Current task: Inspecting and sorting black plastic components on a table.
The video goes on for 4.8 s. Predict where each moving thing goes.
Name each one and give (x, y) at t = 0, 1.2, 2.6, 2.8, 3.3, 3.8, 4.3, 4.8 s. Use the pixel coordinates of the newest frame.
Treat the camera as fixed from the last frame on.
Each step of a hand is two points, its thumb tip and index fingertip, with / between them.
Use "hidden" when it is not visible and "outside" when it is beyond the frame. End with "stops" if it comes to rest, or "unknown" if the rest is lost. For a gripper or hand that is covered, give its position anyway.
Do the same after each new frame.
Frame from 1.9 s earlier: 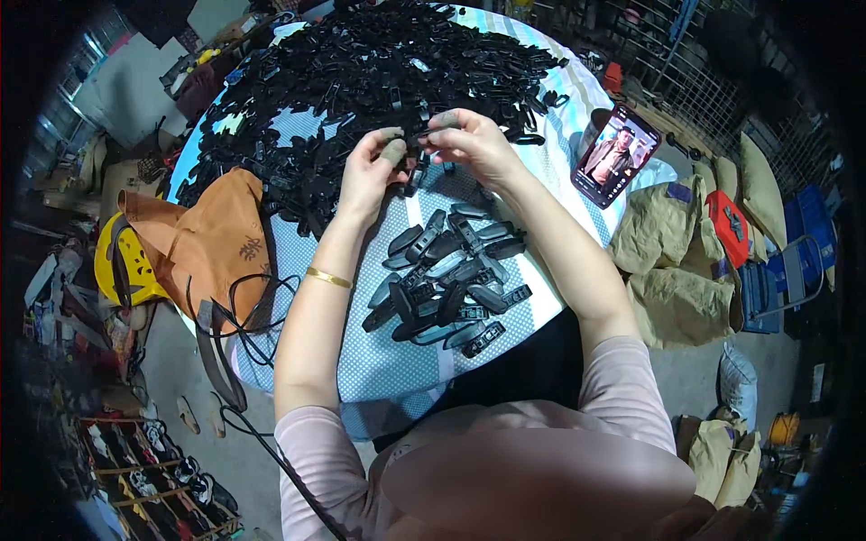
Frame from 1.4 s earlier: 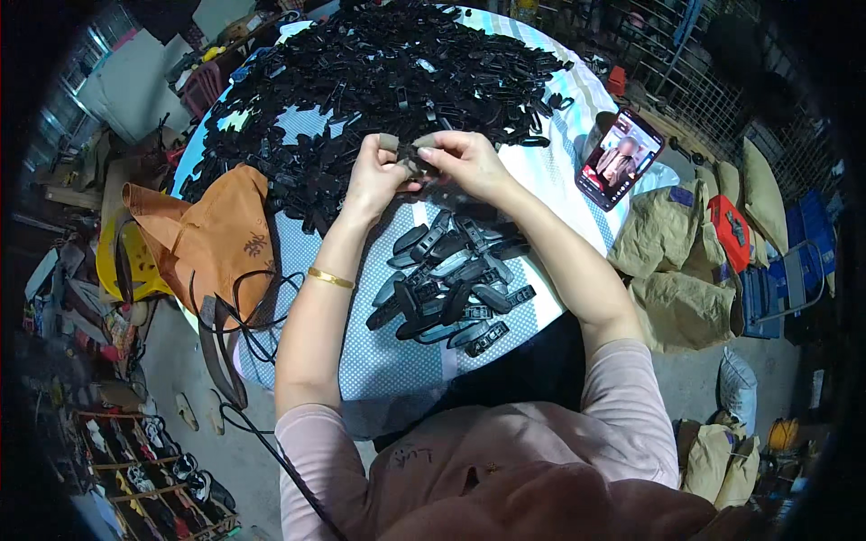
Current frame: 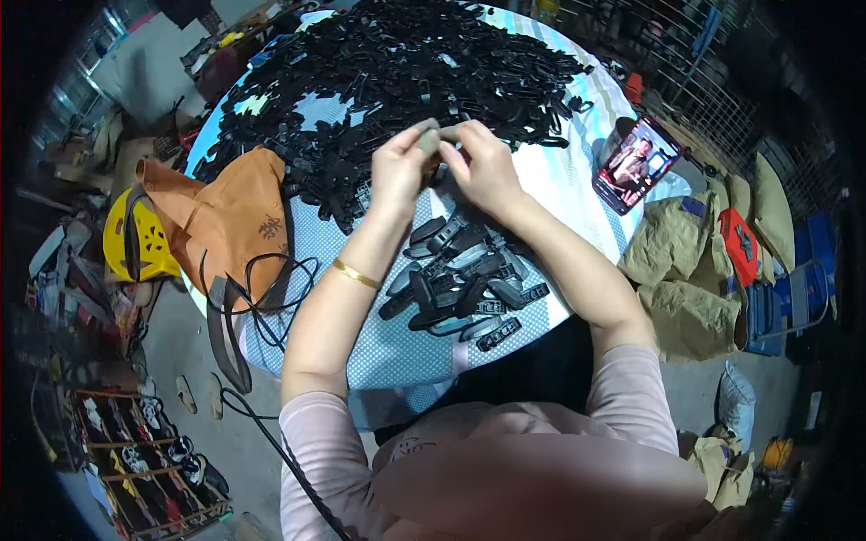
left hand: (431, 134)/(434, 123) (423, 179)/(418, 167) (426, 156)/(422, 133) (424, 155)/(421, 132) (419, 147)/(425, 131) (430, 158)/(436, 138) (409, 161)/(406, 145) (414, 165)/(420, 150)
right hand: (442, 147)/(446, 134) (456, 180)/(454, 168) (437, 162)/(444, 150) (436, 163)/(443, 148) (425, 172)/(437, 155) (446, 176)/(440, 159) (478, 146)/(464, 135) (463, 148)/(464, 131)

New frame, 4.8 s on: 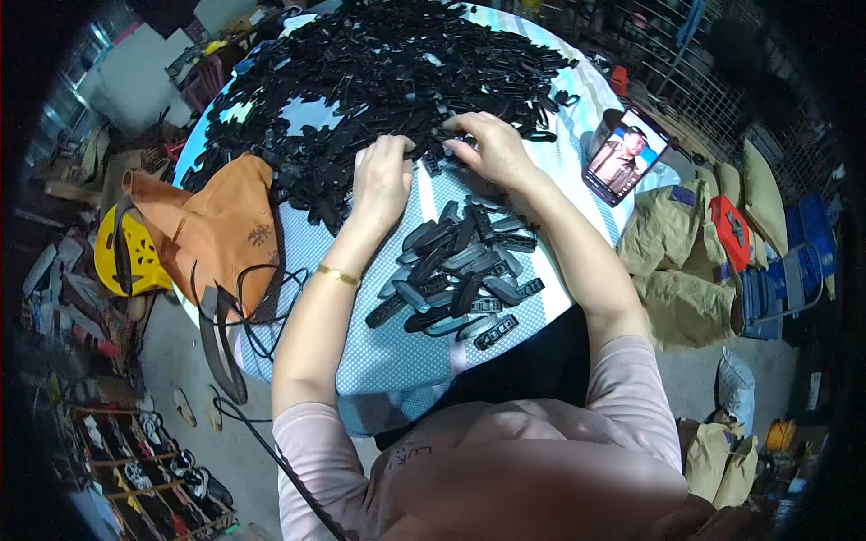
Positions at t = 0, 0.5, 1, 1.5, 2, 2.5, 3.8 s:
black plastic clip: (449, 138) (425, 140) (425, 145) (424, 149) (435, 163) hidden hidden
left hand: (402, 164)/(407, 149) (414, 150)/(409, 123) (420, 147)/(412, 119) (416, 141)/(422, 124) (432, 163)/(438, 147) (430, 179)/(439, 166) (409, 141)/(419, 129)
right hand: (451, 145)/(451, 128) (431, 152)/(430, 131) (428, 155)/(429, 134) (416, 170)/(420, 161) (452, 169)/(446, 146) (474, 156)/(467, 148) (424, 164)/(430, 159)

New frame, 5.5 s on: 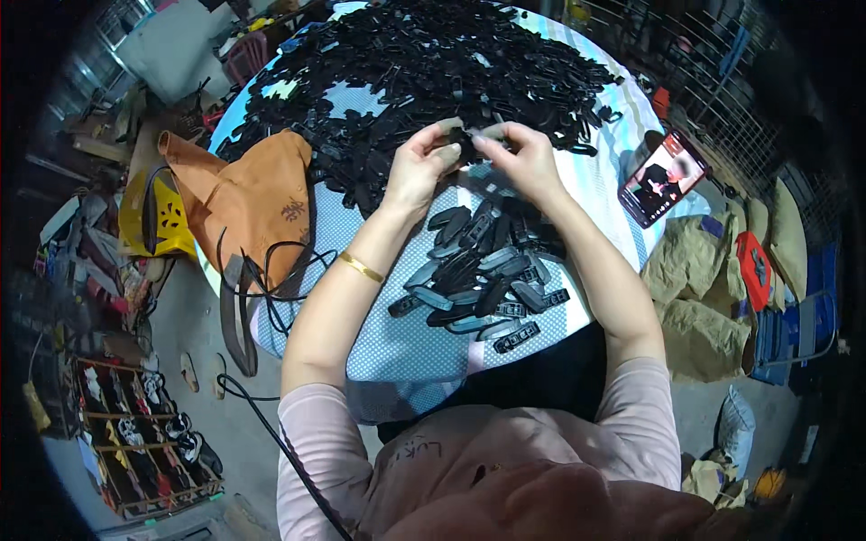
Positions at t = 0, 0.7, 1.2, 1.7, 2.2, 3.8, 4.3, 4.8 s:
black plastic clip: (465, 145) (467, 148) (465, 151) (482, 155) (494, 158) hidden hidden hidden
left hand: (456, 149)/(457, 125) (457, 141)/(456, 123) (455, 143)/(468, 134) (482, 173)/(482, 136) (482, 180)/(486, 169) (452, 147)/(451, 131) stops
right hand: (478, 141)/(480, 134) (467, 145)/(474, 131) (457, 171)/(470, 169) (481, 158)/(480, 140) (507, 159)/(499, 151) (462, 143)/(463, 128) (464, 153)/(462, 135) (449, 169)/(455, 157)

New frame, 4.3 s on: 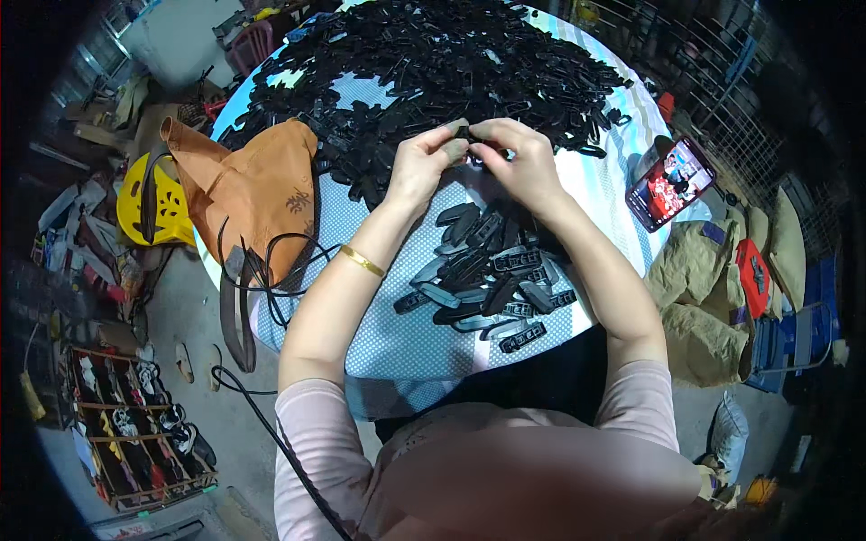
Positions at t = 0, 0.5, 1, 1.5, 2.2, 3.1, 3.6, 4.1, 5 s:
black plastic clip: (468, 139) (471, 146) (507, 205) hidden hidden hidden hidden hidden hidden
black plastic clip: hidden hidden hidden (496, 159) (460, 145) (468, 135) (470, 132) (472, 139) hidden
left hand: (463, 143)/(463, 124) (458, 142)/(468, 127) (490, 211)/(502, 194) (486, 185)/(486, 171) (450, 145)/(453, 134) (456, 129)/(458, 115) (461, 137)/(466, 119) (459, 128)/(467, 115) (475, 159)/(482, 146)
right hand: (474, 149)/(473, 131) (459, 165)/(464, 154) (530, 131)/(526, 123) (492, 166)/(495, 153) (468, 152)/(466, 136) (474, 147)/(474, 121) (479, 144)/(480, 121) (462, 152)/(476, 132) (541, 137)/(537, 133)

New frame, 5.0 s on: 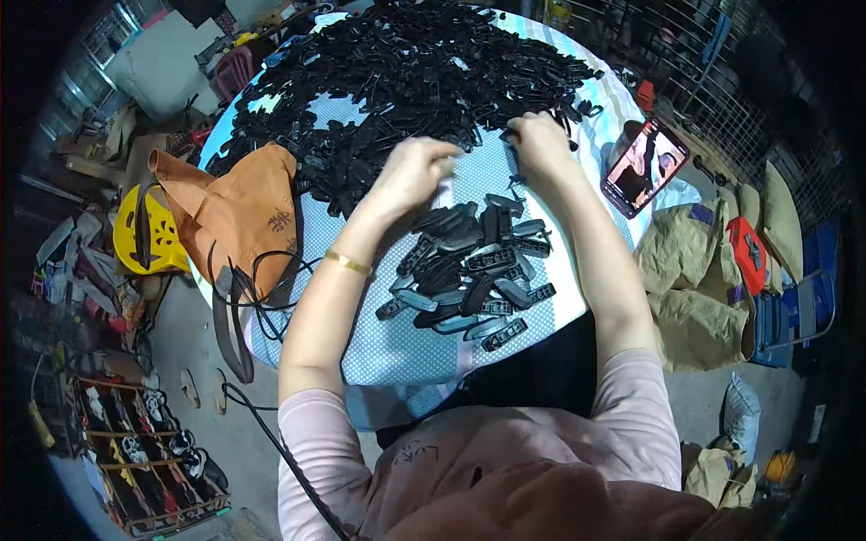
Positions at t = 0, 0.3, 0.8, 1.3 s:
black plastic clip: hidden hidden (489, 117) (446, 142)
left hand: (450, 164)/(456, 151) (465, 145)/(473, 135) (458, 151)/(466, 133) (436, 156)/(440, 139)
right hand: (516, 137)/(513, 133) (513, 145)/(513, 138) (480, 124)/(485, 111) (453, 135)/(445, 133)

